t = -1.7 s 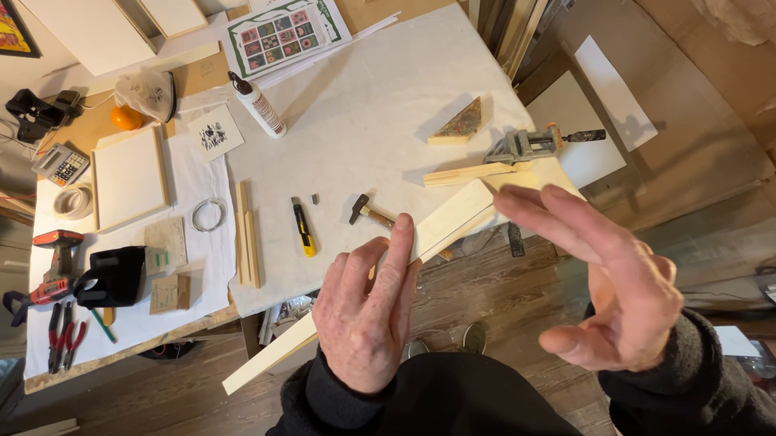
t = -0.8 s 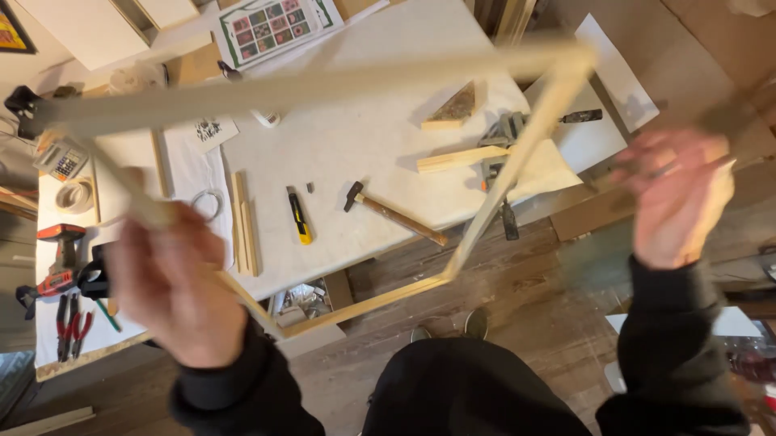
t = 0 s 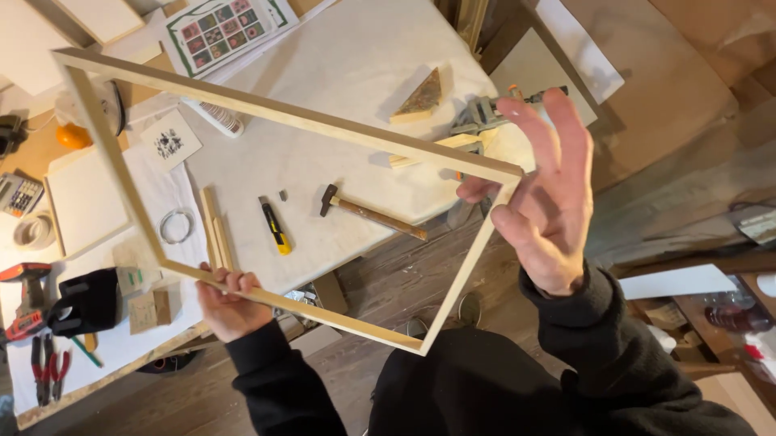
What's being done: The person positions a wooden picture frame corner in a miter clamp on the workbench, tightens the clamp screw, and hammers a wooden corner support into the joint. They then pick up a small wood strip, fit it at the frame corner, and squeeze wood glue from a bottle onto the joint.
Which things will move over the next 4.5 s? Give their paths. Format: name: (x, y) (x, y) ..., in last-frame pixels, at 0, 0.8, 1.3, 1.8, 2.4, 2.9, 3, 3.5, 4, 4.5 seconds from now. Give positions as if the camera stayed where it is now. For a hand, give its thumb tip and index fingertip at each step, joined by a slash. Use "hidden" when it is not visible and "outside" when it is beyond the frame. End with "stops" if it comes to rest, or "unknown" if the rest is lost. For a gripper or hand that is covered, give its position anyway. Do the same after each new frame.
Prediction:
light wooden picture frame: (297, 206) (289, 226) (328, 273) (335, 297) (276, 335) (262, 341) (261, 344) (254, 352) stops
left hand: (194, 276)/(200, 266) (228, 283)/(234, 273) (328, 293)/(322, 287) (350, 290)/(303, 251) (382, 273)/(343, 244) (368, 269)/(329, 242) (372, 275)/(335, 245) (373, 280)/(335, 250) (380, 283)/(344, 252) (379, 287)/(342, 254)
right hand: (504, 212)/(557, 95) (507, 222)/(556, 81) (415, 257)/(346, 104) (416, 276)/(343, 151) (437, 321)/(422, 233) (519, 327)/(542, 242) (515, 328)/(492, 197) (468, 323)/(423, 260) (480, 328)/(437, 274) (500, 319)/(445, 242)

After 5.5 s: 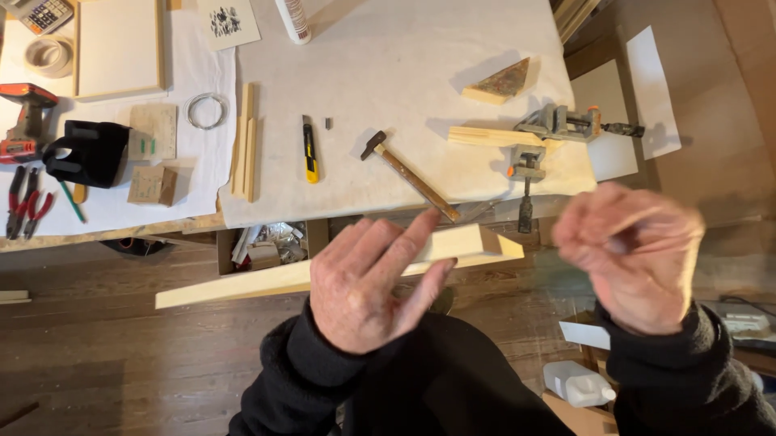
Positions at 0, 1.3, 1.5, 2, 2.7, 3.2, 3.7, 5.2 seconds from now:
light wooden picture frame: (333, 269) (429, 212) (427, 201) (458, 187) outside hidden hidden hidden
left hand: (447, 252)/(433, 214) (240, 115)/(265, 117) (237, 102)/(259, 94) (272, 57)/(317, 49) (719, 137)/outside unknown
right hand: (580, 260)/(593, 225) (666, 294)/(678, 290) (667, 299)/(641, 341) (515, 350)/(519, 299) (747, 411)/outside unknown

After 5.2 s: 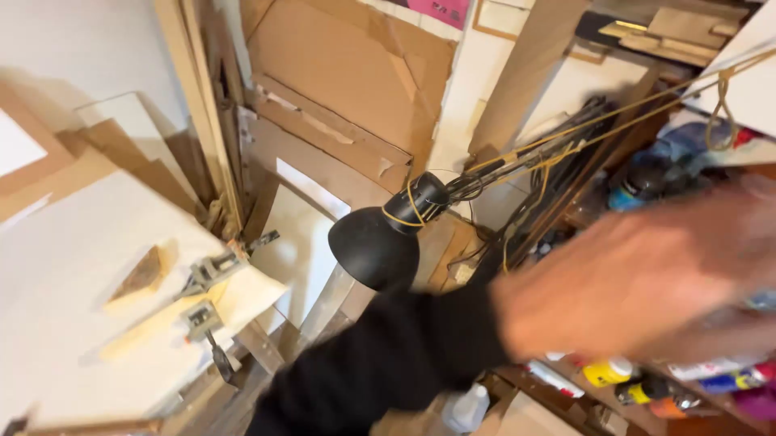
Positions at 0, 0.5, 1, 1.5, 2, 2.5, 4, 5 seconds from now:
yellow and black utility knife: outside outside outside outside outside (301, 337) (290, 323) (295, 328)
left hand: (753, 288)/(771, 212) outside outside outside outside (285, 363)/(278, 351) (292, 364)/(286, 344) (292, 364)/(287, 343)

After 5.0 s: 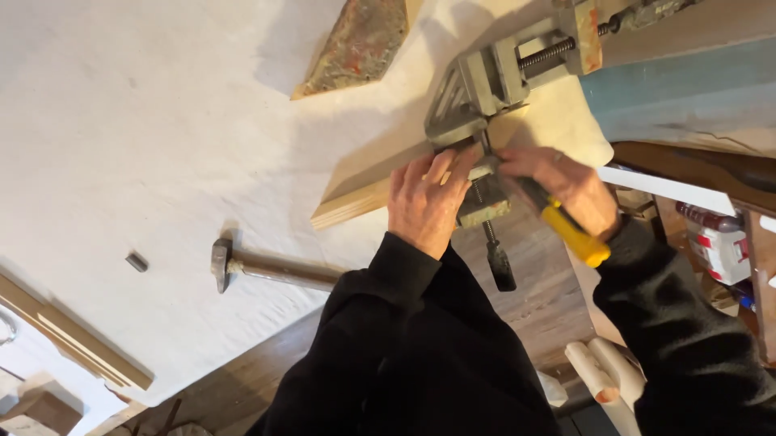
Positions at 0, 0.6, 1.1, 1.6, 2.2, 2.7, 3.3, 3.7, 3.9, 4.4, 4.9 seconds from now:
yellow and black utility knife: (558, 218) (559, 185) (565, 200) (570, 202) (549, 301) (302, 429) (207, 329) (192, 321) (172, 320) stops
grooved pale wood strip: (95, 346) (95, 346) (95, 346) (95, 346) (95, 346) (95, 346) (95, 346) (95, 346) (95, 346) (97, 270) (109, 267)
long pale wood strip: (48, 325) (48, 325) (48, 325) (48, 325) (48, 325) (48, 325) (48, 325) (48, 325) (48, 325) (16, 256) (36, 248)
left hand: (465, 181)/(473, 150) (463, 179)/(470, 151) (463, 184)/(472, 154) (461, 179)/(466, 143) (472, 341)/(445, 327) outside (292, 410)/(306, 414) (161, 339)/(151, 339) (170, 276)/(153, 281) (175, 271)/(129, 266) (178, 265)/(136, 264)
right hand: (517, 185)/(504, 159) (522, 160)/(502, 140) (514, 161)/(511, 146) (522, 163)/(519, 147) (490, 294)/(487, 274) (312, 404)/(319, 408) (221, 316)/(199, 313) (210, 308)/(196, 311) (222, 324)/(203, 326) (232, 317)/(224, 320) (253, 242)/(241, 226)

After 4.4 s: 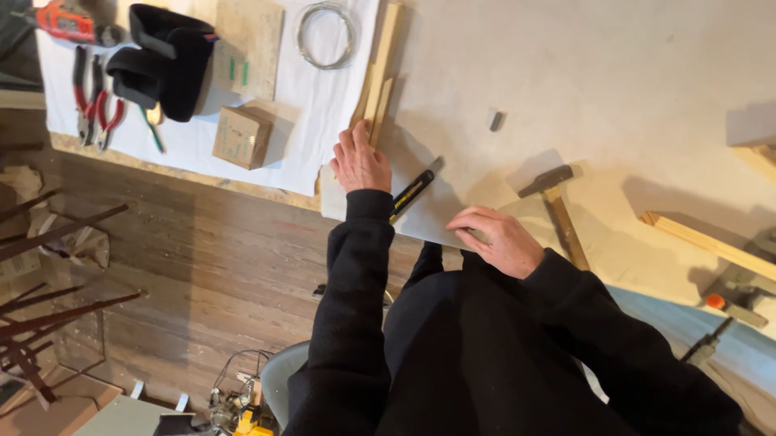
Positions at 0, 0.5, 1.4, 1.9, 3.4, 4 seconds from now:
grooved pale wood strip: (381, 115) (384, 118) (397, 122) (633, 97) (665, 110) (661, 81)
grooved pale wood strip: hidden hidden hidden hidden (611, 117) (656, 122)
long pale wood strip: (381, 63) (383, 68) (403, 79) (635, 71) (610, 85) (610, 85)
short pale wood strip: hidden (352, 103) (375, 110) (594, 85) (559, 104) (559, 104)
left hand: (377, 157)/(365, 127) (381, 155)/(365, 128) (383, 161)/(362, 125) (559, 142)/(559, 97) (539, 169)/(539, 153) (493, 157)/(503, 128)
right hand: (460, 233)/(450, 230) (505, 198)/(506, 181) (500, 221)/(499, 202) (599, 210)/(603, 199) (588, 181)/(589, 166) (630, 130)/(628, 143)

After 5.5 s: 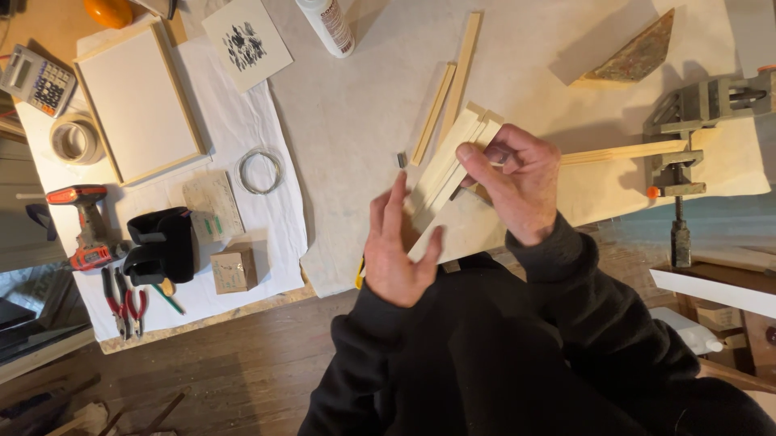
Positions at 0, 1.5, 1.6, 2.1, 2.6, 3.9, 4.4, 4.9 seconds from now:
white wood glue bottle: (327, 24) (327, 24) (327, 24) (327, 24) (327, 24) (327, 24) (327, 24) (386, 70)
grooved pale wood strip: (439, 170) (418, 201) (418, 201) (419, 202) (419, 201) (411, 202) (351, 286) (340, 344)
grooved pale wood strip: (458, 177) (476, 169) (478, 168) (479, 168) (477, 168) (457, 176) (373, 245) (352, 303)
left hand: (441, 226)/(411, 175) (463, 203)/(444, 178) (465, 201)/(444, 178) (464, 201)/(442, 180) (466, 194)/(441, 174) (456, 197)/(443, 168) (388, 256)/(363, 232) (366, 307)/(340, 290)
right hand: (458, 146)/(469, 153) (468, 175)/(477, 156) (470, 176)/(480, 158) (469, 179)/(482, 157) (468, 178)/(480, 159) (456, 169)/(471, 130) (400, 58)/(386, 91) (402, 33)/(378, 40)

